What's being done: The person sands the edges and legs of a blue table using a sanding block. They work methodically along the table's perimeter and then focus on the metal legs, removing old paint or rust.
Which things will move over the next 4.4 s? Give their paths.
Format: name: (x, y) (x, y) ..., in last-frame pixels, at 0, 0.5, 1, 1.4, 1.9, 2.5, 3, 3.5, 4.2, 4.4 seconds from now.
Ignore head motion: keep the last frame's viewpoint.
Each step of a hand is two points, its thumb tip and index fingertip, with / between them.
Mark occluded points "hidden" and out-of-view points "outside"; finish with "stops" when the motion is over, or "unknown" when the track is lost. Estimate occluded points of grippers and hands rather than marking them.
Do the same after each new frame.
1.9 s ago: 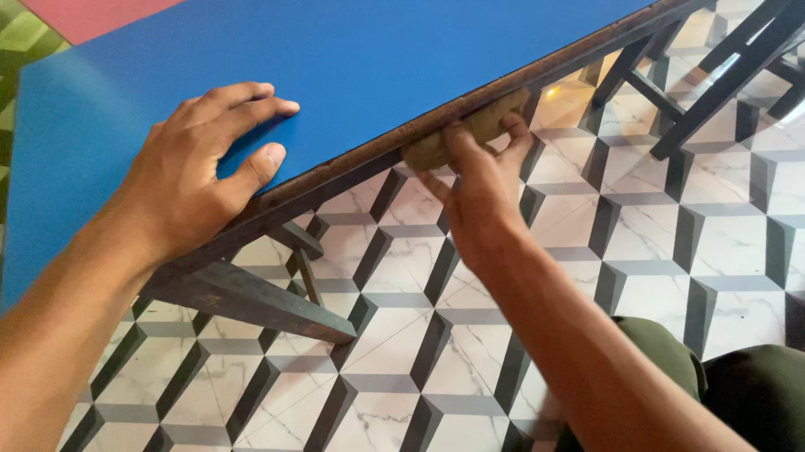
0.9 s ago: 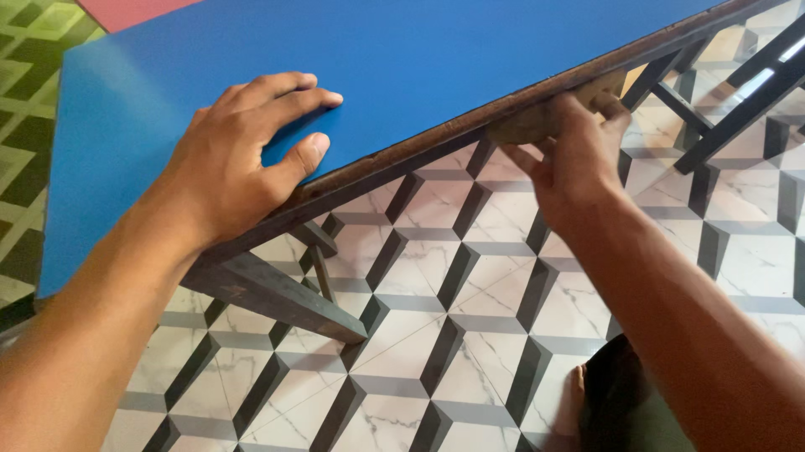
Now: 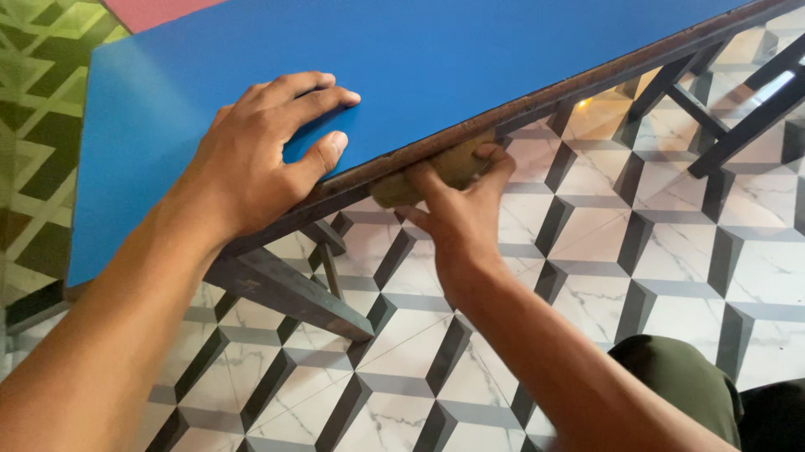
olive-brown sanding block: (434, 173) (575, 118) (460, 167) (484, 159) (593, 113) (574, 116) (476, 171) (539, 154) (524, 159) (546, 157)
left hand: (336, 143)/(346, 100) (342, 139)/(353, 94) (365, 128)/(377, 84) (367, 127)/(380, 83) (311, 168)/(318, 119) (377, 131)/(398, 91) (364, 160)/(379, 123) (363, 168)/(379, 132) (354, 169)/(369, 132) (353, 173)/(370, 138)
right hand: (417, 164)/(472, 146) (562, 103)/(617, 96) (439, 149)/(500, 142) (472, 144)/(532, 122) (589, 90)/(637, 80) (586, 78)/(628, 71) (453, 156)/(519, 146) (541, 133)/(589, 121) (516, 139)/(573, 132) (548, 135)/(593, 127)

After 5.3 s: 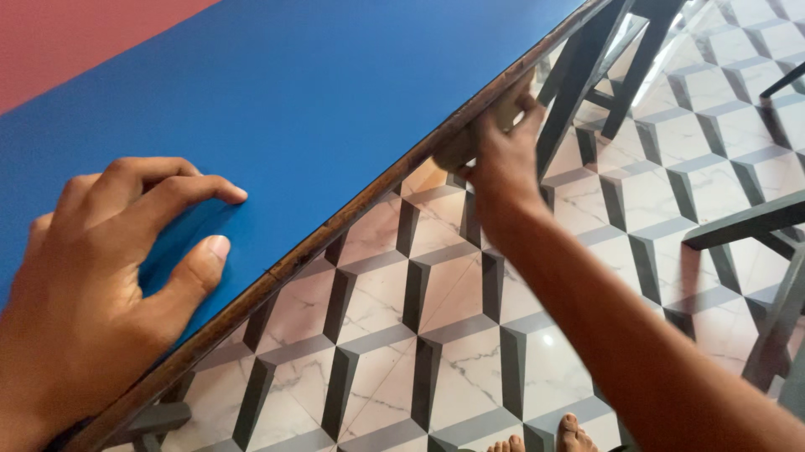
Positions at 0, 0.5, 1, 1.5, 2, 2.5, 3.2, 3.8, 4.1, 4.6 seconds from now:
olive-brown sanding block: (483, 128) (473, 141) (514, 131) (473, 94) (493, 68) (501, 97) (503, 116) (443, 74) (461, 22) (454, 96)
left hand: (211, 249)/(219, 207) (211, 260)/(216, 215) (150, 339)/(164, 287) (198, 319)/(206, 292) (211, 304)/(225, 271) (382, 214)/(383, 174) (470, 152)/(450, 108) (428, 122)/(403, 100) (449, 77)/(426, 46) (450, 144)/(425, 113)
right hand: (472, 101)/(510, 93) (478, 110)/(506, 103) (518, 119)/(551, 105) (477, 123)/(470, 78) (496, 91)/(492, 48) (498, 137)/(491, 83) (566, 132)/(628, 76) (525, 36)/outside (534, 24)/outside outside

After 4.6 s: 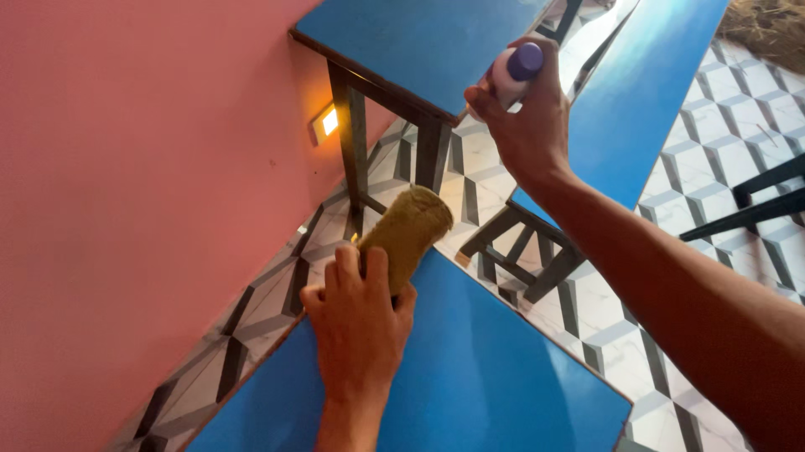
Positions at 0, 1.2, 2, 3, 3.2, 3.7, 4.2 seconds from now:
olive-brown sanding block: (405, 236) (489, 258) (534, 327) (528, 436) (546, 421) outside outside
blue table with worn grey frame: (428, 395) (428, 395) (416, 391) outside outside outside outside
white bottle with purple cap: (513, 74) outside outside hidden hidden hidden hidden
left hand: (408, 281)/(380, 258) (298, 400)/(242, 339) (328, 389)/(267, 381) outside outside outside outside
right hand: (468, 90)/(507, 51) (430, 299)/(455, 256) (489, 356)/(506, 322) outside outside/(534, 451) outside outside

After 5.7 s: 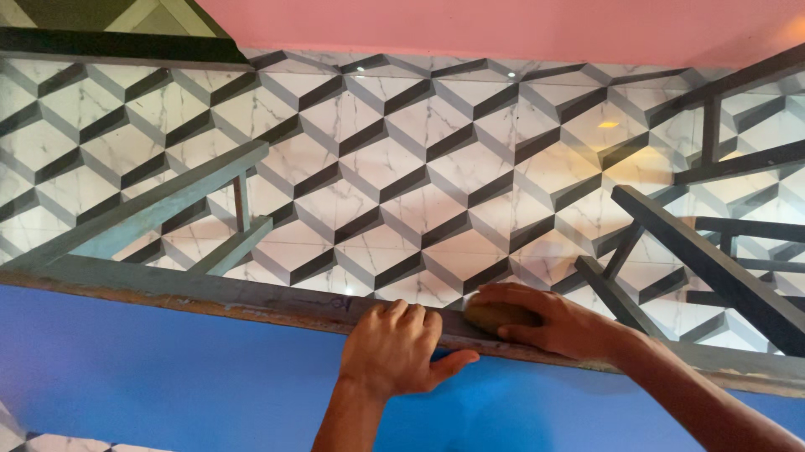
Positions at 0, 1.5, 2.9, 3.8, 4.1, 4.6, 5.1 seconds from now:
olive-brown sanding block: (501, 316) (489, 303) (498, 294) (524, 289) (524, 282) (528, 282) (519, 282)
blue table with worn grey frame: (402, 345) (370, 350) (350, 328) (382, 276) (379, 273) (383, 298) (398, 280)
left hand: (472, 358)/(417, 336) (486, 359)/(429, 339) (484, 364)/(431, 341) (458, 328)/(448, 319) (461, 331)/(449, 318) (500, 355)/(460, 334) (503, 363)/(455, 336)
right hand: (499, 334)/(474, 291) (475, 318)/(475, 294) (477, 305)/(493, 289) (518, 303)/(535, 274) (512, 296)/(526, 272) (520, 302)/(524, 281) (498, 291)/(501, 276)

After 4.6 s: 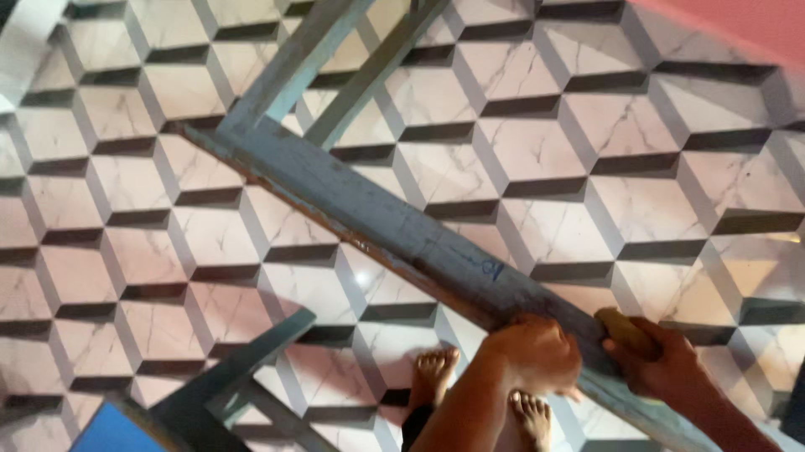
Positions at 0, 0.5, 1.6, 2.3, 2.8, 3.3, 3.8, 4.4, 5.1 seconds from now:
olive-brown sanding block: (626, 336) (620, 335) (645, 339) (612, 310) (607, 274) (447, 249) (481, 271) (440, 245) (493, 280)
blue table with worn grey frame: (516, 314) (522, 305) (533, 306) (525, 286) (468, 279) stops
blue table with dark grey legs: (170, 414) (170, 414) (170, 414) (147, 441) outside (175, 440) (175, 440) (175, 440) hidden
left hand: (565, 387)/(537, 348) (565, 396)/(531, 347) (411, 283)/(408, 275) (450, 375)/(448, 364) (456, 377)/(456, 370) (378, 261)/(368, 222) (391, 219)/(390, 193) (380, 221)/(382, 195) (371, 213)/(377, 186)
right hand: (607, 350)/(620, 331) (595, 333)/(604, 318) (625, 343)/(637, 320) (590, 317)/(598, 291) (584, 294)/(599, 243) (441, 276)/(437, 219) (474, 299)/(471, 245) (433, 271)/(429, 223) (481, 301)/(485, 255)

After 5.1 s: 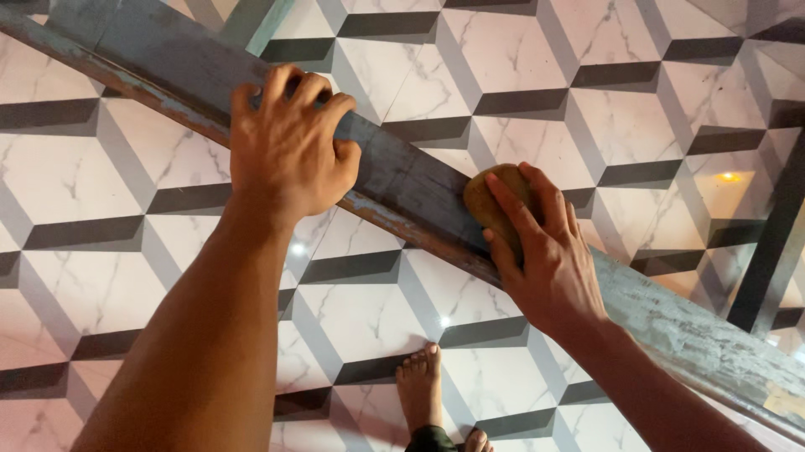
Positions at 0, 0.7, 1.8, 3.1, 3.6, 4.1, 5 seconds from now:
olive-brown sanding block: (502, 206) (416, 160) outside outside outside outside outside
left hand: (337, 140)/(341, 105) (355, 167)/(355, 116) (252, 115)/(251, 53) (253, 95)/(244, 45) (253, 89)/(246, 29) (247, 76)/(242, 14) (247, 72)/(235, 5)
right hand: (487, 235)/(490, 176) (410, 196)/(412, 135) outside (278, 39)/outside outside outside outside

